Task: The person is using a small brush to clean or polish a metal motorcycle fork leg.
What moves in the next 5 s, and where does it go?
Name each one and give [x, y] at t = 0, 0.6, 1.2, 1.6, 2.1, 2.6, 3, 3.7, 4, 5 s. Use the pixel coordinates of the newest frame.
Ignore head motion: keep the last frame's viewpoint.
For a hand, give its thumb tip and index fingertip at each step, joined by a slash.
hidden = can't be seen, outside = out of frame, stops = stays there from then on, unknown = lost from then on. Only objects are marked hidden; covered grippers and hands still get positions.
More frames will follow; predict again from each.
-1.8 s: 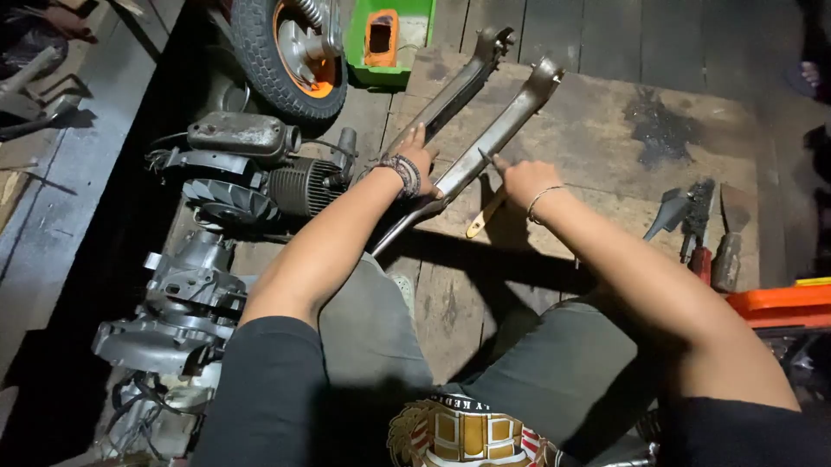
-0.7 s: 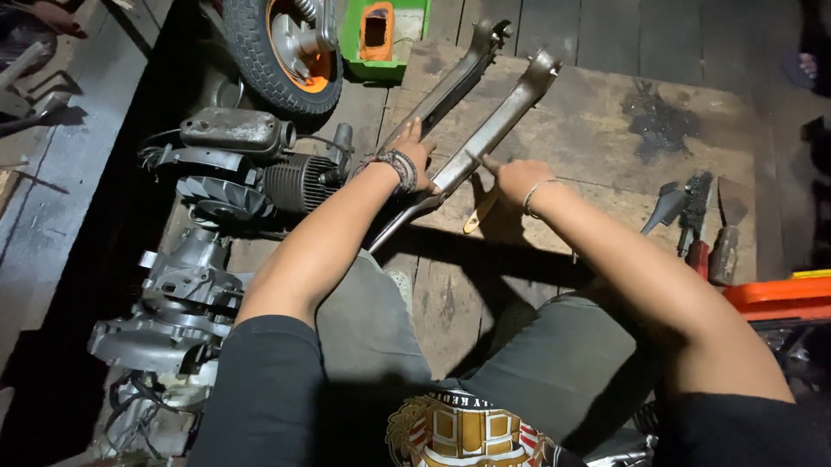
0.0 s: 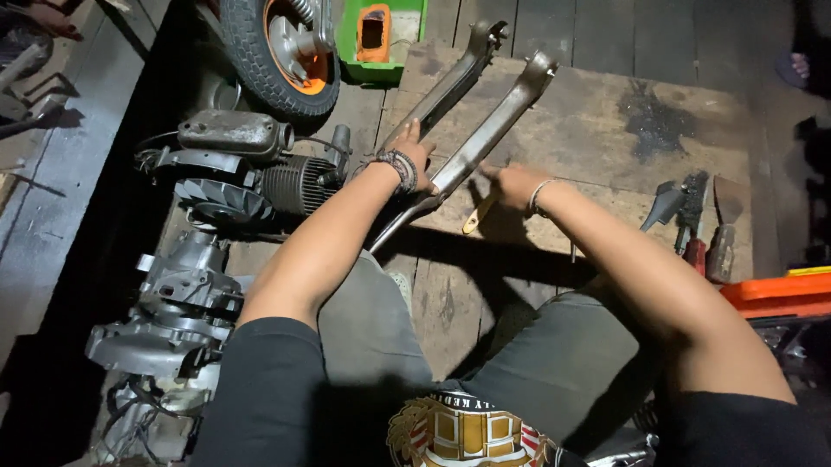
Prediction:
dark-handled screwdriver: [486, 175] [472, 181] [483, 172] [477, 173] [480, 165] [479, 171] [474, 165] [467, 176] stops
right hand: [500, 204]/[483, 177] [485, 198]/[479, 186] [489, 187]/[479, 175] [487, 189]/[494, 193] [487, 191]/[497, 187] [480, 194]/[487, 189] [478, 186]/[476, 169] [468, 193]/[466, 168] [472, 199]/[468, 175] [471, 198]/[470, 174]

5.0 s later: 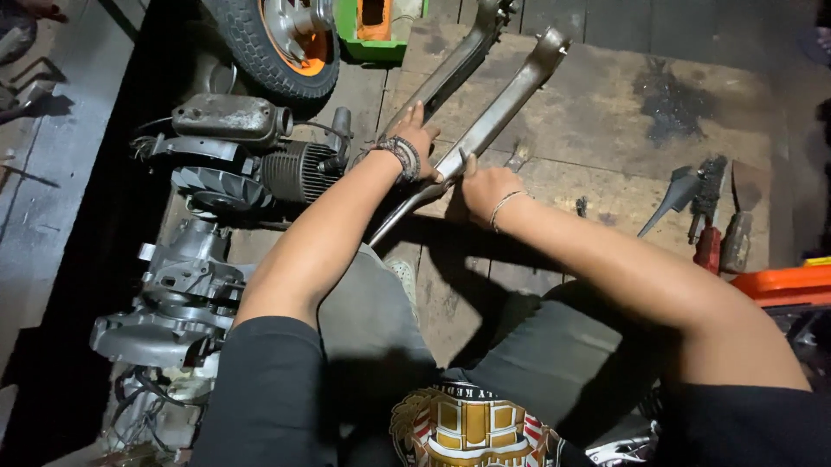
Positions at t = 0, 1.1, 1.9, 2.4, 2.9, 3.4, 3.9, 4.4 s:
small yellow-handled brush: [515, 160] [515, 160] [515, 160] [515, 160] [503, 134] [496, 116] [493, 138] [489, 147]
dark-handled screwdriver: [467, 163] [477, 153] [565, 146] [559, 144] [550, 142] stops
right hand: [476, 183]/[476, 158] [486, 172]/[485, 145] [571, 160]/[579, 158] [525, 157]/[523, 150] [503, 155]/[504, 136] [487, 135]/[477, 122] [479, 147]/[476, 140] [483, 157]/[477, 147]

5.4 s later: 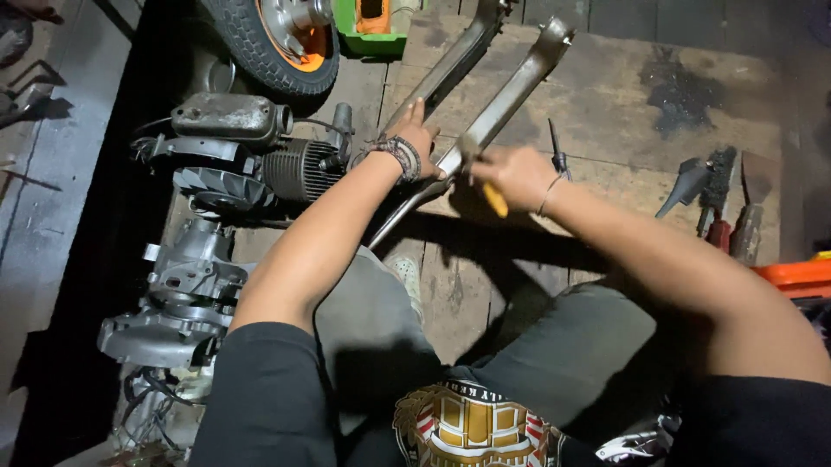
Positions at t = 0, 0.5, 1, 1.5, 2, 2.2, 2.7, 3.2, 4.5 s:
small yellow-handled brush: [484, 180] [489, 181] [495, 183] [507, 185] [520, 145] [507, 175] [518, 167] [517, 141] [502, 153]
left hand: [446, 176]/[436, 129] [448, 176]/[438, 137] [446, 180]/[437, 139] [450, 176]/[440, 143] [456, 183]/[438, 151] stops
right hand: [482, 180]/[471, 172] [475, 189]/[475, 171] [477, 188]/[479, 167] [490, 177]/[495, 171] [512, 145]/[497, 124] [493, 171]/[482, 151] [498, 164]/[496, 143] [499, 142]/[512, 129] [481, 160]/[493, 138]

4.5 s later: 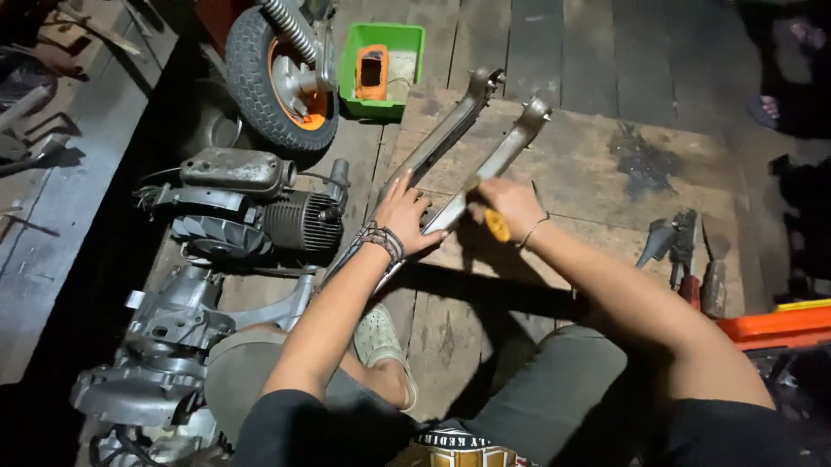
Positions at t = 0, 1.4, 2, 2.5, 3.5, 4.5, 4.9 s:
small yellow-handled brush: [488, 211] [507, 198] [531, 158] [497, 191] [574, 118] [526, 150] [501, 173]
right hand: [468, 216]/[479, 197] [487, 193]/[494, 188] [522, 154]/[522, 138] [473, 194]/[476, 194] [556, 97]/[563, 100] [499, 160]/[499, 158] [490, 170]/[487, 163]

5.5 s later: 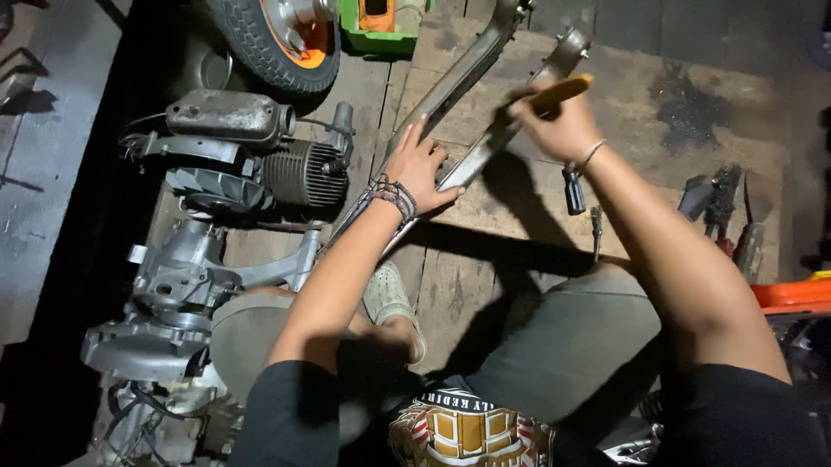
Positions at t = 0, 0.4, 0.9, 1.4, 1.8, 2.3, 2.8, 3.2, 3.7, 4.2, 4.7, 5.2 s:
small yellow-handled brush: [545, 99] [584, 80] [587, 75] [570, 82] [567, 84] [546, 106] [543, 107] [527, 124] [577, 68] [561, 98] [554, 95] [568, 89]
right hand: [511, 114]/[508, 106] [559, 84]/[559, 73] [571, 74]/[572, 70] [552, 102]/[557, 100] [554, 102]/[554, 100] [515, 111]/[519, 103] [512, 118]/[514, 111] [500, 137]/[498, 129] [562, 63]/[560, 47] [566, 94]/[549, 71] [544, 96]/[544, 74] [546, 81]/[550, 73]

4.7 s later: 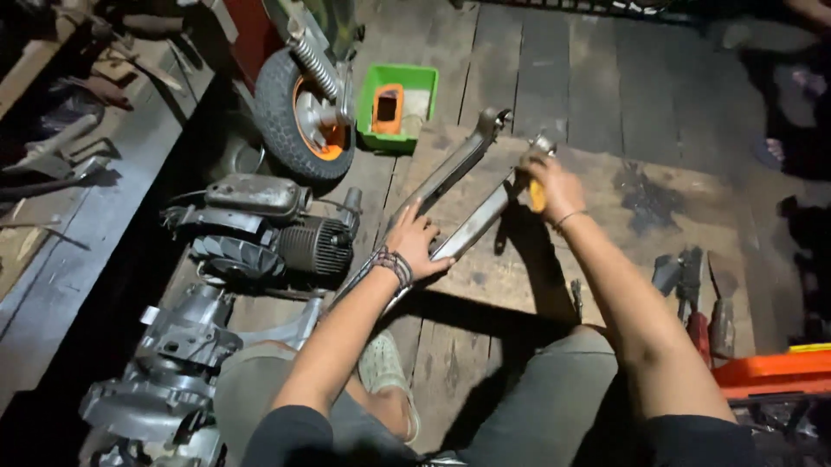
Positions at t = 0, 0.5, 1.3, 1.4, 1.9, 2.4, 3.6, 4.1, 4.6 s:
small yellow-handled brush: [531, 187] [542, 182] [478, 221] [510, 185] [513, 195] [542, 171] [556, 172] [547, 187] [510, 215]
right hand: [523, 187]/[522, 170] [523, 176]/[526, 170] [460, 231]/[466, 221] [481, 198]/[492, 188] [516, 183]/[516, 176] [531, 180]/[538, 177] [535, 167]/[544, 164] [515, 190]/[521, 183] [478, 225]/[478, 215]

